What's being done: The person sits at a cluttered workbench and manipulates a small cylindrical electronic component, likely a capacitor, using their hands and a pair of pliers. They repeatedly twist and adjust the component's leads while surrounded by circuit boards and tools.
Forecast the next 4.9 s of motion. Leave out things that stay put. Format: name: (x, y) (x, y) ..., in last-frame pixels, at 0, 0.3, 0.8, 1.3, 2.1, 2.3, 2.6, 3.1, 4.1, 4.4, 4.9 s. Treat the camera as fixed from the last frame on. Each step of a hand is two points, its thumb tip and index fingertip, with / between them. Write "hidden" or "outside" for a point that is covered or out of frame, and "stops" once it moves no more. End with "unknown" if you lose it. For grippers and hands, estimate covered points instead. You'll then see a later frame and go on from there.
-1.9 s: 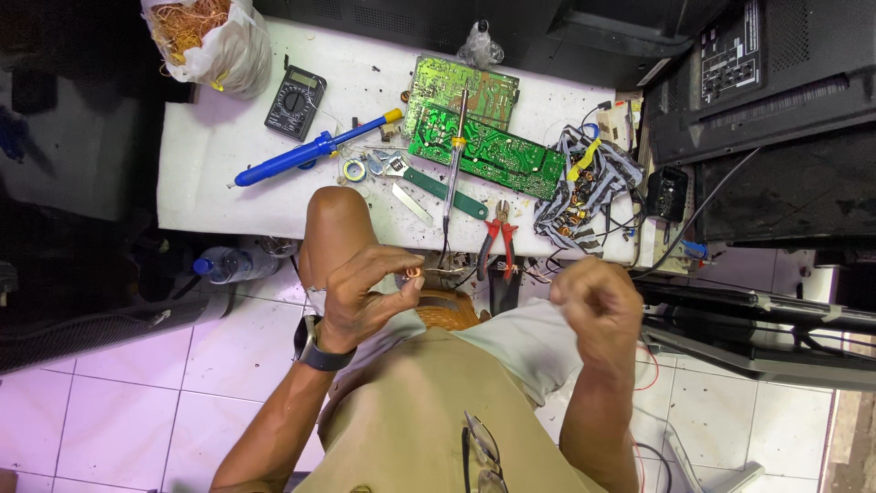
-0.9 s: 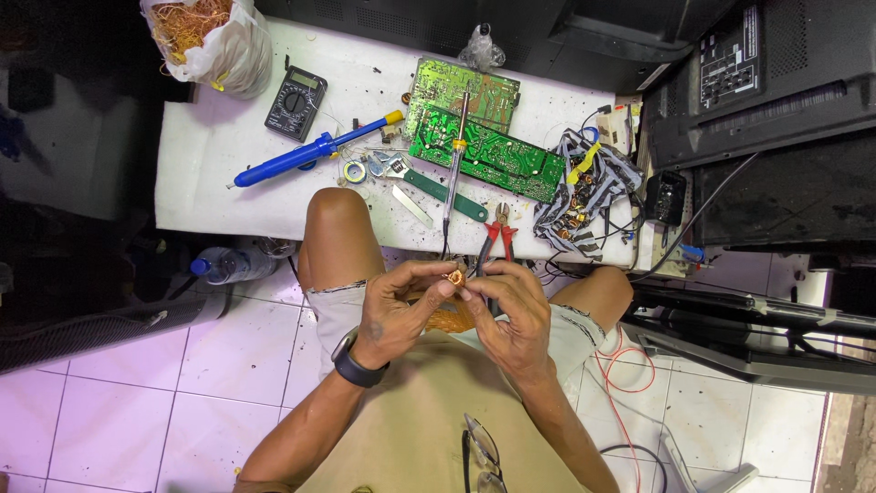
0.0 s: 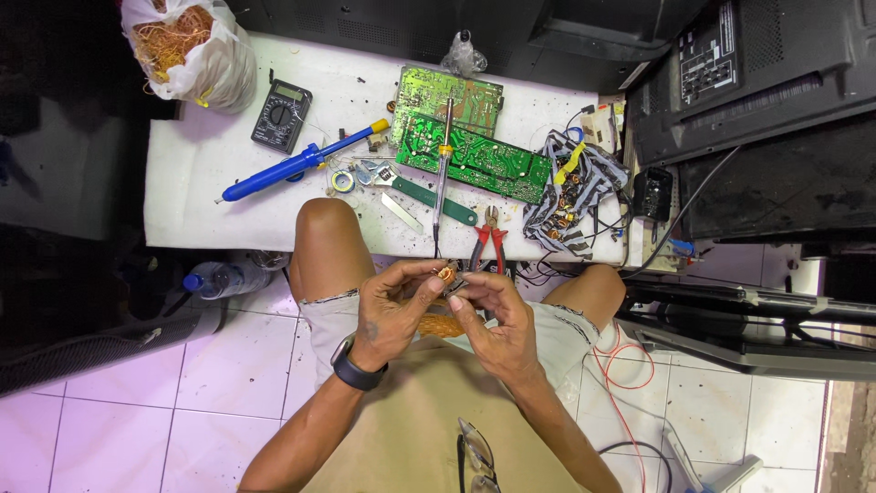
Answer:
small copper wire coil: (446, 275) (454, 283) (448, 275) (450, 275) (401, 247) (422, 259) (429, 266) (436, 271) (432, 265) (439, 269) (443, 278)
left hand: (446, 280)/(445, 260) (453, 288)/(454, 269) (450, 284)/(450, 260) (448, 283)/(452, 256) (398, 256)/(399, 228) (421, 271)/(421, 245) (429, 280)/(429, 253) (433, 281)/(435, 254) (418, 263)/(427, 272) (426, 265)/(431, 278) (448, 290)/(438, 291)
right hand: (457, 299)/(466, 273) (460, 296)/(472, 267) (464, 287)/(462, 269) (464, 277)/(462, 277) (464, 299)/(484, 237) (439, 293)/(440, 255) (435, 292)/(435, 273) (436, 294)/(444, 264) (429, 295)/(451, 266) (433, 291)/(453, 277) (462, 280)/(460, 278)

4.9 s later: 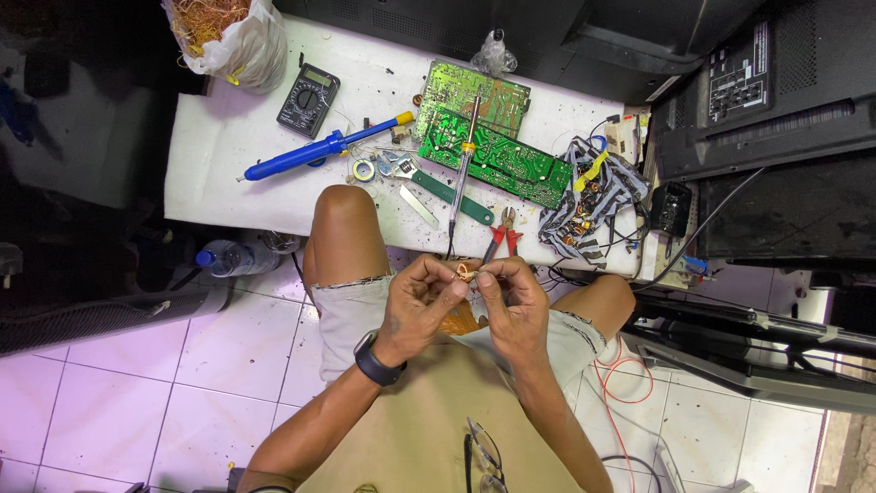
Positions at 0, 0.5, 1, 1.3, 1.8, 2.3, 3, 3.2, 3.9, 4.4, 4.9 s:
small copper wire coil: (464, 271) (470, 278) (482, 280) (482, 281) (476, 286) (473, 290) (476, 293) (480, 292) (481, 288) (478, 284) (474, 285)
right hand: (482, 276)/(480, 273) (491, 276)/(487, 275) (502, 281)/(501, 281) (499, 284)/(503, 282) (469, 298)/(496, 286) (465, 300)/(509, 271) (468, 304)/(507, 272) (472, 305)/(512, 277) (474, 302)/(502, 275) (475, 297)/(495, 274) (468, 298)/(482, 274)

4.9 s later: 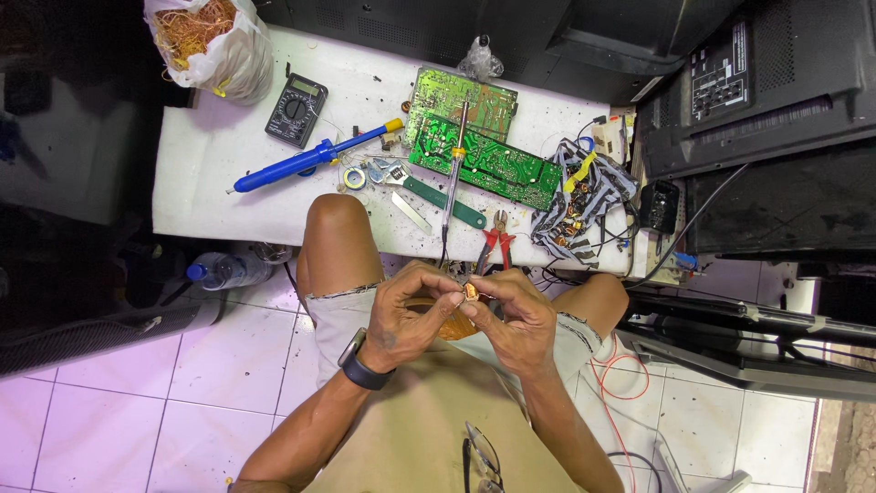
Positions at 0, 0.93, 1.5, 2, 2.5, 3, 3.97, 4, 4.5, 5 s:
small copper wire coil: (469, 292) (475, 291) (466, 302) (463, 307) (465, 315) (461, 300) (453, 284) (454, 284) (454, 285) (461, 290)
left hand: (460, 293)/(457, 290) (472, 294)/(476, 271) (467, 316)/(474, 288) (457, 313)/(473, 292) (461, 321)/(475, 302) (458, 313)/(464, 291) (453, 297)/(452, 282) (454, 296)/(452, 280) (456, 300)/(459, 267) (465, 306)/(460, 276)
right hand: (464, 304)/(477, 280) (477, 302)/(492, 289) (468, 310)/(484, 308) (467, 319)/(482, 315) (472, 325)/(485, 317) (479, 307)/(478, 298) (467, 308)/(464, 296) (467, 307)/(465, 295) (473, 302)/(474, 295) (477, 300)/(476, 297)

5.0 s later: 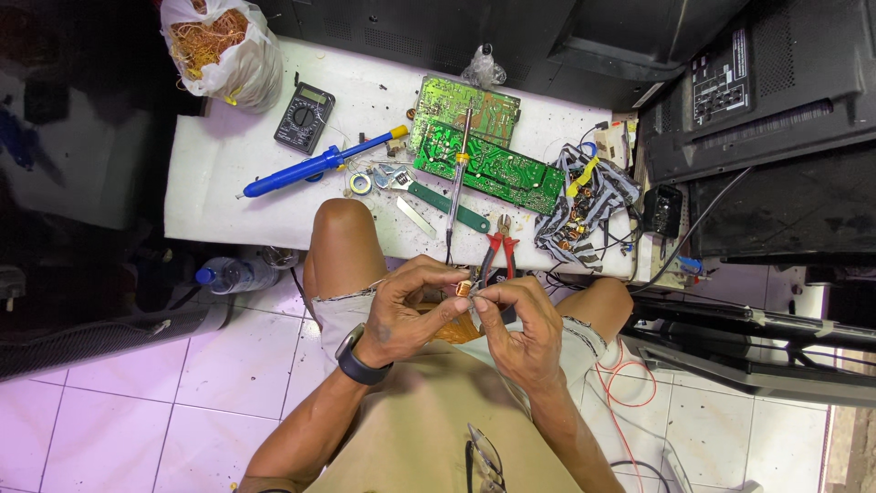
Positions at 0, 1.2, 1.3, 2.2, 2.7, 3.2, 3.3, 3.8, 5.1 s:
small copper wire coil: (464, 288) (467, 286) (466, 289) (460, 298) (464, 305) (468, 308) (465, 308) hidden (467, 292)
left hand: (468, 304)/(463, 274) (473, 303)/(463, 278) (472, 305)/(463, 280) (467, 308)/(458, 293) (465, 315)/(472, 299) (466, 318)/(477, 299) (464, 320)/(476, 301) (463, 315)/(476, 301) (468, 304)/(467, 278)
right hand: (479, 297)/(479, 295) (474, 298)/(484, 286) (475, 300)/(491, 280) (480, 293)/(474, 295) (476, 310)/(479, 308) (479, 319)/(483, 316) (472, 320)/(477, 322) (474, 316)/(478, 320) (490, 299)/(494, 295)

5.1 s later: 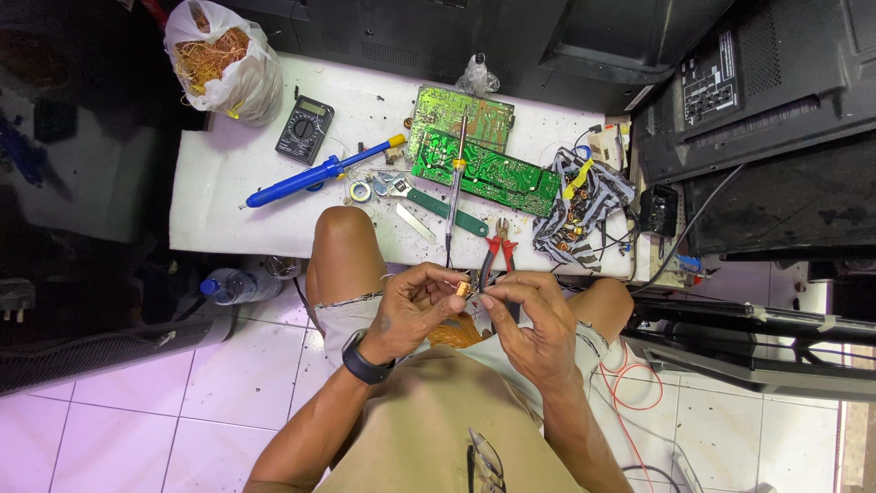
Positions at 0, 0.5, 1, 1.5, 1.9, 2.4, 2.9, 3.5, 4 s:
small copper wire coil: (464, 289) (468, 296) (455, 284) (459, 284) (468, 291) (466, 290) (455, 291) (455, 297) (473, 317)
left hand: (466, 301)/(464, 276) (472, 312)/(465, 285) (461, 300)/(457, 274) (467, 298)/(460, 275) (474, 305)/(467, 281) (471, 303)/(465, 277) (452, 299)/(458, 283) (455, 304)/(461, 288) (474, 328)/(485, 309)
right hand: (486, 294)/(489, 290) (485, 297)/(486, 300) (486, 297)/(484, 288) (488, 298)/(514, 277) (483, 299)/(510, 280) (480, 297)/(487, 273) (471, 303)/(471, 301) (472, 321)/(474, 302) (505, 322)/(495, 326)

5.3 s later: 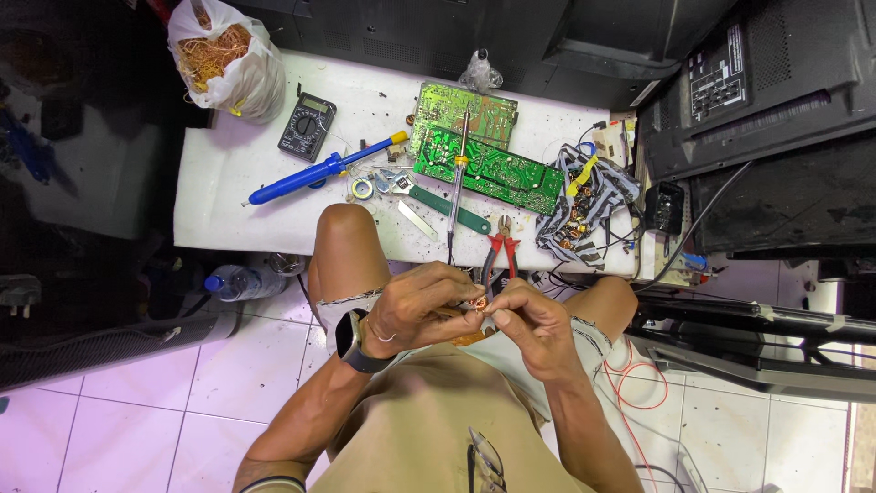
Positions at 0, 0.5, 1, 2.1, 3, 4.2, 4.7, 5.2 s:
small copper wire coil: (479, 301) (489, 293) (484, 295) (482, 293) (480, 297) (470, 310) (465, 293) (461, 278)
left hand: (488, 311)/(480, 297) (490, 304)/(501, 277) (486, 301)/(492, 286) (483, 303)/(491, 282) (482, 304)/(486, 288) (476, 322)/(480, 308) (437, 325)/(443, 333) (441, 262)/(472, 276)
right hand: (493, 309)/(486, 310) (509, 306)/(503, 303) (500, 289)/(498, 287) (498, 291)/(501, 285) (488, 300)/(488, 297) (490, 315)/(476, 331) (467, 338)/(457, 346) (532, 304)/(519, 306)

